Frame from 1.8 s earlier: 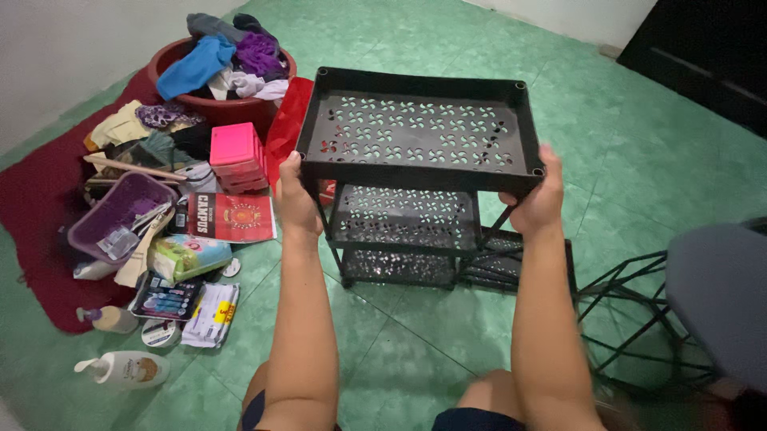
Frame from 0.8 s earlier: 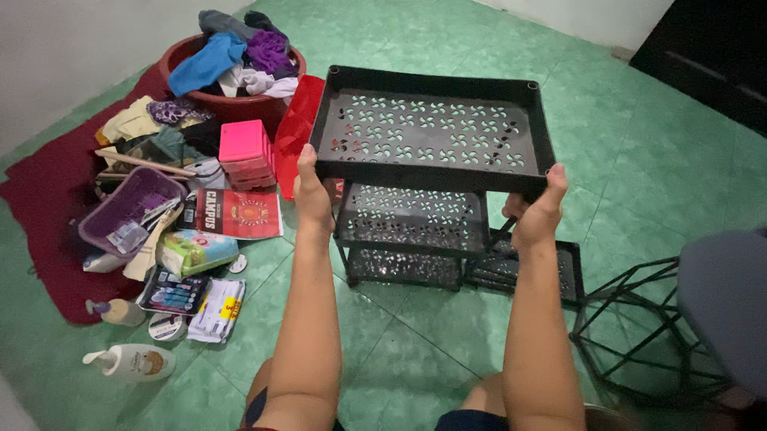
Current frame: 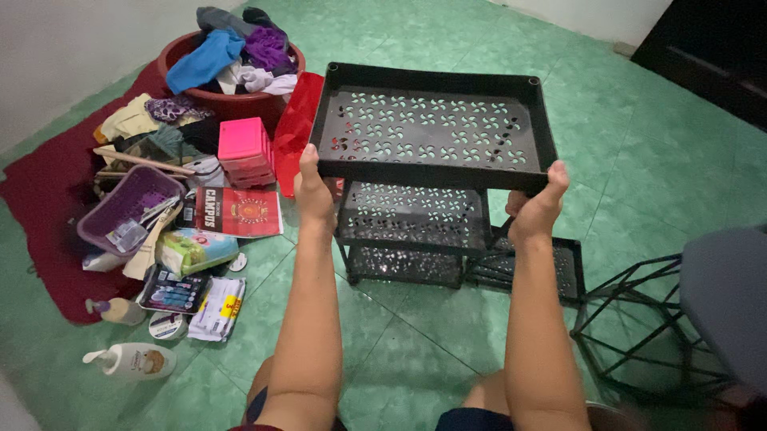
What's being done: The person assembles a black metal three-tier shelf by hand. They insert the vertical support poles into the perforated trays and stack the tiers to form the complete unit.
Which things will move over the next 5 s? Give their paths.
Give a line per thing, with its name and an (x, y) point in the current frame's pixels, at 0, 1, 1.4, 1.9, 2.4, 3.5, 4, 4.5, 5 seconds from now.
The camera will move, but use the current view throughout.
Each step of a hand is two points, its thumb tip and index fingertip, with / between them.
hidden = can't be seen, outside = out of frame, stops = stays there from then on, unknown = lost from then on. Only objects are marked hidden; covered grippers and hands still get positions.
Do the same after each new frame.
black three-tier shelf cart: (423, 178) (423, 179) (424, 179) (424, 180) (424, 180) (420, 181) (421, 180) (420, 168) (406, 159)
left hand: (307, 147)/(332, 163) (308, 149)/(331, 164) (308, 149)/(330, 162) (307, 151)/(324, 158) (308, 151)/(326, 161) (307, 153)/(323, 166) (304, 151)/(308, 147) (392, 131)/(392, 131) (398, 176)/(374, 156)
right hand: (563, 163)/(528, 178) (561, 164)/(531, 178) (562, 164)/(532, 175) (562, 164)/(529, 175) (561, 165)/(530, 175) (559, 167)/(532, 171) (532, 193)/(506, 193) (424, 218)/(431, 198) (473, 211)/(496, 190)

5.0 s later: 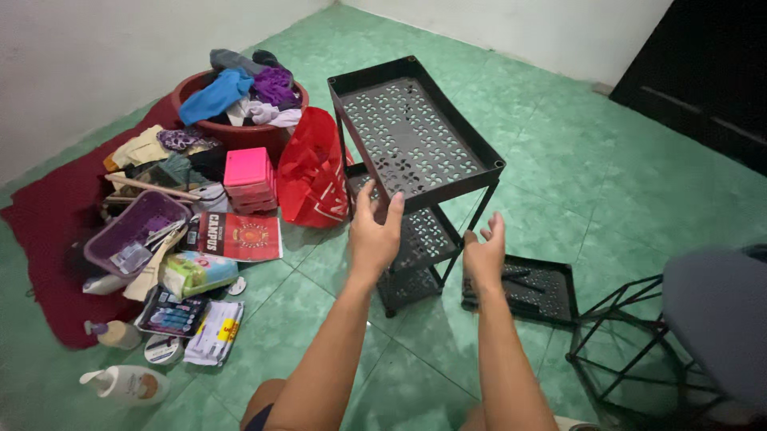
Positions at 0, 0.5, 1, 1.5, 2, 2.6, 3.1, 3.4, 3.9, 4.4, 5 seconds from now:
black three-tier shelf cart: (405, 182) (400, 180) (374, 164) (389, 178) (381, 196) (388, 193) (391, 192) stops
left hand: (398, 197)/(376, 180) (346, 172)/(347, 156) (407, 196)/(372, 158) (359, 198)/(336, 181) (294, 196)/(271, 162) (293, 201)/(285, 176) (297, 199)/(285, 168) (300, 207)/(281, 157) (297, 201)/(291, 163) (298, 200)/(292, 164) (281, 170)/(309, 160)
right hand: (470, 233)/(492, 214) (444, 239)/(448, 220) (395, 274)/(394, 245) (455, 233)/(464, 211) (498, 196)/(489, 184) (499, 199)/(484, 188) (499, 196)/(487, 188) (498, 199)/(521, 172) (495, 198)/(509, 159) (493, 194)/(505, 158) (527, 177)/(486, 180)

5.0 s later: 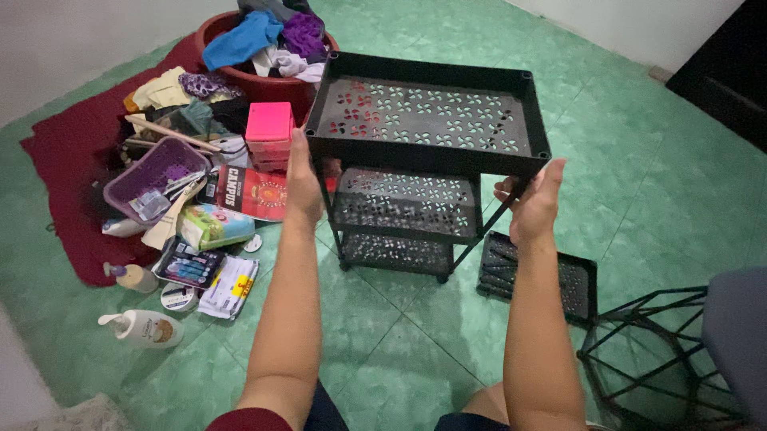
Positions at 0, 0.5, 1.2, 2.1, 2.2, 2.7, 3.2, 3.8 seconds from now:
left hand: (296, 130)/(327, 121) (306, 129)/(325, 122) (307, 132)/(327, 127) (309, 133)/(329, 131) (310, 134)/(331, 131) (310, 135)/(326, 138) stops
right hand: (564, 163)/(516, 161) (565, 163)/(516, 178) (558, 157)/(518, 172) (554, 154)/(522, 167) (553, 155)/(520, 166) (552, 156)/(524, 161) stops

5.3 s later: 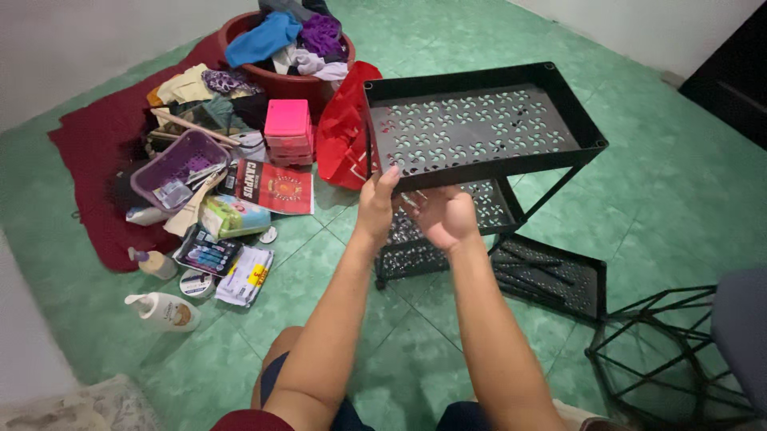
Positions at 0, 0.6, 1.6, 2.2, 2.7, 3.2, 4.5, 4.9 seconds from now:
left hand: (390, 173)/(407, 171) (393, 173)/(398, 188) (395, 173)/(401, 187) (396, 173)/(403, 185) (394, 175)/(400, 188) (392, 169)/(405, 179) (392, 172)/(405, 185) (388, 169)/(402, 180)
right hand: (439, 176)/(417, 169) (518, 169)/(517, 160) (413, 112)/(424, 104) (408, 117)/(377, 111) (417, 99)/(404, 106) (467, 190)/(457, 187) (430, 158)/(446, 145) (436, 162)/(445, 143)

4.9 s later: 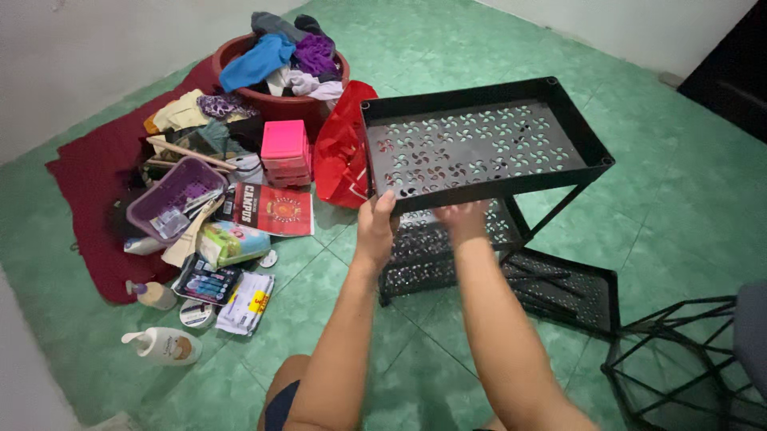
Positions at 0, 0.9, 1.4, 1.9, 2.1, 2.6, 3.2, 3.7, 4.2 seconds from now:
right hand: (435, 180)/(443, 161) (507, 182)/(482, 164) (504, 169)/(475, 150) (488, 152)/(459, 141) (485, 151)/(457, 142) (483, 150)/(456, 143) (485, 150)/(459, 147) stops

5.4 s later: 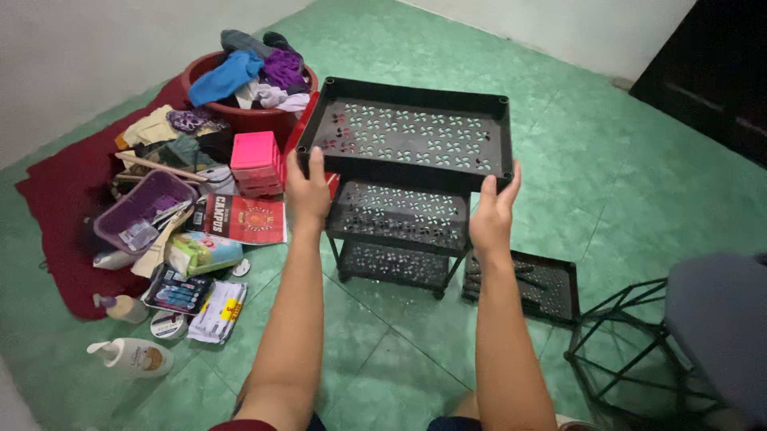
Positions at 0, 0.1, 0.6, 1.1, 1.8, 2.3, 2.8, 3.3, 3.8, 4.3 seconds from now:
black three-tier shelf cart: (401, 182) (400, 178) (399, 172) (392, 172) (398, 177) (406, 172) (410, 170) (384, 169) (375, 174) (382, 180)
left hand: (316, 151)/(307, 144) (323, 159)/(308, 150) (372, 237)/(317, 222) (392, 246)/(376, 218) (400, 252)/(371, 221) (348, 216)/(331, 208) (388, 227)/(373, 213) (324, 213)/(320, 207) (318, 215)/(313, 219) (313, 212)/(307, 213)
right hand: (493, 178)/(516, 160) (487, 172)/(511, 156) (467, 199)/(472, 199) (417, 252)/(425, 237) (455, 240)/(469, 211) (425, 264)/(425, 244) (427, 269)/(423, 258) (430, 279)/(425, 272) (456, 216)/(478, 195) (460, 215)/(459, 206)

